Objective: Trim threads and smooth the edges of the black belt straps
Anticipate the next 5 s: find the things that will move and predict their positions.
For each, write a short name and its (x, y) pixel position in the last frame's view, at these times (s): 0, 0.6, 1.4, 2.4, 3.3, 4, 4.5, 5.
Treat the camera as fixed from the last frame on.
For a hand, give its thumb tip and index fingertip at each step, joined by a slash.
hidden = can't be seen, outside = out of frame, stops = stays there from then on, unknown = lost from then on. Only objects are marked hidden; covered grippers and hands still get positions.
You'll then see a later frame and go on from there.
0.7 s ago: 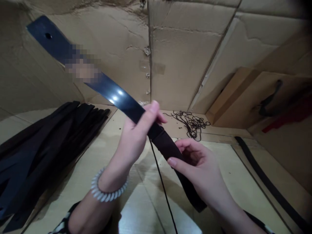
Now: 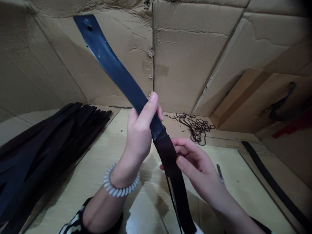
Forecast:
black curved strap with dark fabric sleeve: (163, 144) (161, 147) (165, 146) (163, 150) (168, 149) (169, 151) stops
left hand: (155, 91)/(160, 120) (154, 90)/(159, 120) (161, 92)/(163, 121) (161, 93)/(164, 121) (169, 98)/(171, 126) (177, 101)/(175, 130) stops
right hand: (170, 160)/(168, 145) (170, 152)/(166, 139) (156, 168)/(170, 143) (168, 156)/(162, 132) (159, 167)/(169, 138) (160, 161)/(172, 137) (163, 163)/(175, 136) (171, 154)/(174, 135)

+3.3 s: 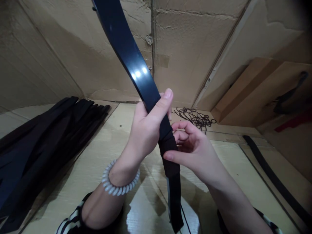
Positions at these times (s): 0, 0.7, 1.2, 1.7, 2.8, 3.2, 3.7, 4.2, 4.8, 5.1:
left hand: (170, 87)/(171, 119) (179, 90)/(176, 123) (179, 93)/(175, 123) (180, 92)/(177, 125) (183, 93)/(179, 125) (181, 91)/(178, 122) (181, 89)/(173, 124) (186, 91)/(176, 125) (186, 98)/(179, 127) (187, 98)/(179, 127)
right hand: (158, 163)/(169, 133) (159, 157)/(172, 132) (162, 159)/(176, 130) (172, 149)/(174, 129) (173, 155)/(170, 133) (164, 165)/(176, 138) (175, 151)/(172, 130) (173, 150)/(179, 132) (169, 153)/(180, 132) (175, 151)/(176, 132)

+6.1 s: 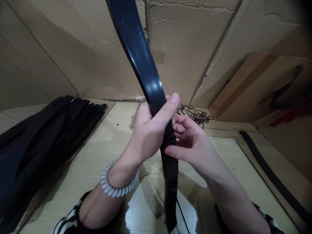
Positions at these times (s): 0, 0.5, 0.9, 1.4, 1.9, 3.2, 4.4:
black curved strap with dark fabric sleeve: (168, 143) (167, 143) (168, 143) (168, 141) (166, 140) (180, 122) (181, 123)
left hand: (180, 93)/(173, 122) (180, 92)/(174, 124) (182, 95)/(175, 123) (180, 91)/(174, 120) (174, 88)/(170, 119) (171, 116)/(170, 122) (181, 131)/(187, 116)
right hand: (160, 158)/(169, 125) (173, 135)/(173, 120) (163, 146)/(177, 123) (171, 137)/(175, 122) (173, 132)/(170, 119) (182, 135)/(181, 103) (176, 135)/(180, 109)

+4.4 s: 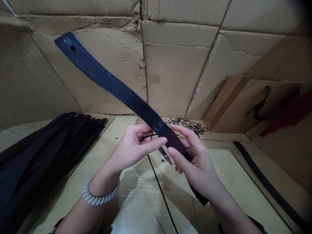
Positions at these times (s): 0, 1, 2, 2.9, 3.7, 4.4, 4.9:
black curved strap with dark fabric sleeve: (171, 138) (162, 143) (167, 136) (165, 134) (167, 136) (166, 135) (162, 136)
left hand: (170, 145)/(174, 132) (162, 134)/(164, 127) (166, 140)/(164, 132) (169, 140)/(163, 129) (172, 143)/(169, 130) (166, 131)/(163, 126) (156, 125)/(159, 121)
right hand: (168, 148)/(170, 126) (171, 143)/(160, 169) (170, 144)/(170, 150) (173, 145)/(169, 137) (170, 146)/(166, 144) (177, 144)/(175, 135) (178, 148)/(186, 156)

